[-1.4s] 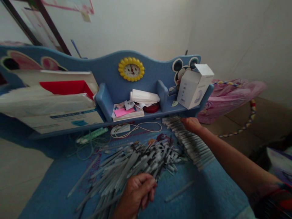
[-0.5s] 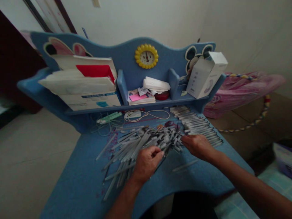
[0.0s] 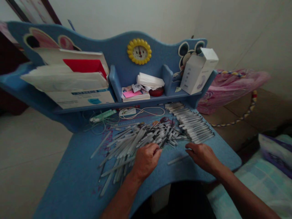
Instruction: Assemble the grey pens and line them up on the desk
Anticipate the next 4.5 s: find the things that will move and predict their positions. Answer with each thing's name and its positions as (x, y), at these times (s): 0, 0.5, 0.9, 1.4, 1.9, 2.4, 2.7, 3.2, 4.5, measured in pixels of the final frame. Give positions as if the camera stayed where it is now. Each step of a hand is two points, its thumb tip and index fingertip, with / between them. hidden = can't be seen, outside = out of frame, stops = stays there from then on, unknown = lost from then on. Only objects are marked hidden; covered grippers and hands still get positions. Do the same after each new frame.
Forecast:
grey translucent pen barrel: (178, 159) (178, 159) (190, 159) (177, 158) (162, 158) (158, 155) (156, 153) (154, 155) (157, 165)
left hand: (161, 151)/(162, 154) (178, 167)/(177, 166) (186, 167)/(185, 163) (187, 167)/(186, 164) (166, 155)/(165, 151) (160, 150)/(161, 148) (158, 149)/(158, 147) (157, 149)/(157, 147) (164, 162)/(165, 161)
right hand: (188, 150)/(186, 150) (202, 168)/(199, 169) (200, 172)/(197, 170) (202, 175)/(197, 172) (198, 170)/(195, 169) (189, 161)/(186, 162) (180, 150)/(178, 151) (181, 141)/(178, 141) (184, 145)/(182, 147)

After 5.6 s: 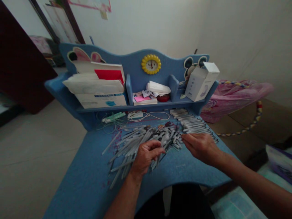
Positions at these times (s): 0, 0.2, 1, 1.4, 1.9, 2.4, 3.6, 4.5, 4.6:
grey translucent pen barrel: (159, 156) (159, 153) (160, 152) (160, 153) (161, 154) (161, 154) (162, 156) (167, 160) (167, 161)
thin pen refill: hidden hidden hidden hidden hidden hidden (181, 140) (177, 147) (177, 147)
left hand: (164, 150)/(163, 147) (162, 149)/(161, 146) (162, 149)/(161, 146) (163, 149)/(163, 148) (164, 150)/(164, 148) (164, 151)/(164, 149) (166, 152)/(166, 150) (169, 161)/(172, 159) (169, 161)/(172, 159)
right hand: (185, 142)/(183, 143) (184, 146)/(183, 147) (179, 148)/(178, 146) (187, 140)/(185, 141) (189, 138)/(188, 140) (187, 138)/(187, 140) (187, 139)/(186, 140) (178, 148)/(178, 145) (177, 148)/(178, 146)

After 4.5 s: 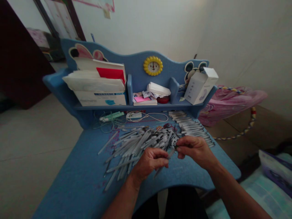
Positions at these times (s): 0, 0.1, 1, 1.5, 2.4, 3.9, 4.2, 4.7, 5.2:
grey translucent pen barrel: (166, 162) (166, 162) (167, 162) (168, 163) (172, 166) (175, 168) (176, 169) (167, 163) (163, 158)
thin pen refill: (176, 148) (176, 149) (179, 151) (181, 152) hidden hidden hidden hidden hidden
left hand: (168, 163)/(170, 160) (168, 163)/(170, 161) (169, 166)/(170, 164) (169, 167)/(171, 164) (172, 173)/(170, 170) (173, 178)/(173, 173) (174, 177)/(175, 174) (173, 166)/(172, 165) (167, 155)/(167, 154)
right hand: (177, 149)/(177, 147) (176, 149)/(177, 147) (179, 154)/(178, 156) (179, 157)/(178, 157) (178, 158)/(184, 169) (181, 164)/(184, 172) (181, 163)/(187, 174) (187, 147)/(187, 151) (185, 142)/(185, 145)

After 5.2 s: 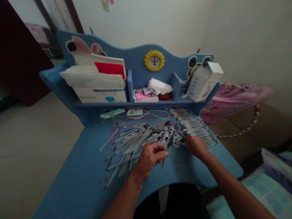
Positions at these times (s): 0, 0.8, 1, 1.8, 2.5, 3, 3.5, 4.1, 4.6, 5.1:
grey translucent pen barrel: (164, 156) (161, 153) (161, 153) (158, 150) (159, 145) (162, 147) (162, 147) (162, 149) (161, 148) (159, 146)
small grey pen cap: hidden hidden hidden hidden (179, 158) (173, 162) (174, 160) (174, 160) hidden hidden
left hand: (168, 153)/(168, 152) (165, 148)/(165, 148) (164, 148)/(164, 148) (160, 144)/(160, 144) (159, 141)/(159, 141) (161, 143)/(162, 143) (162, 144)/(161, 142) (163, 146)/(161, 145) (162, 146)/(161, 144) (161, 144)/(159, 143)

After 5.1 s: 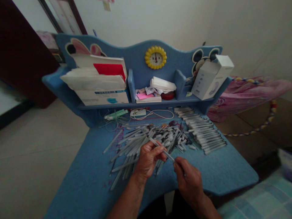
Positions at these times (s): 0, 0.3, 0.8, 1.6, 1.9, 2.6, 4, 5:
grey translucent pen barrel: (162, 150) (162, 149) (160, 154) (165, 175) (183, 132) (190, 115) hidden hidden
left hand: (164, 147)/(162, 146) (164, 146)/(162, 147) (162, 145)/(160, 149) (176, 162)/(172, 166) (167, 147)/(167, 155) (169, 148)/(169, 156) (164, 144)/(163, 150) (171, 154)/(169, 155)
right hand: (177, 166)/(173, 164) (176, 164)/(171, 162) (167, 175)/(166, 171) (179, 162)/(171, 159) (194, 130)/(190, 128) (200, 116)/(196, 114) (168, 160)/(170, 164) (164, 165)/(166, 173)

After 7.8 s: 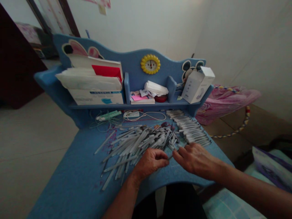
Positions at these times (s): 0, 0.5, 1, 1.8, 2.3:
left hand: (169, 163)/(169, 162) (167, 158)/(166, 155) (167, 157)/(166, 155) (169, 160)/(167, 159) (169, 160)/(167, 159)
right hand: (181, 157)/(178, 157) (185, 148)/(185, 147) (178, 141)/(178, 143) (174, 145)/(172, 145) (173, 146)/(172, 145)

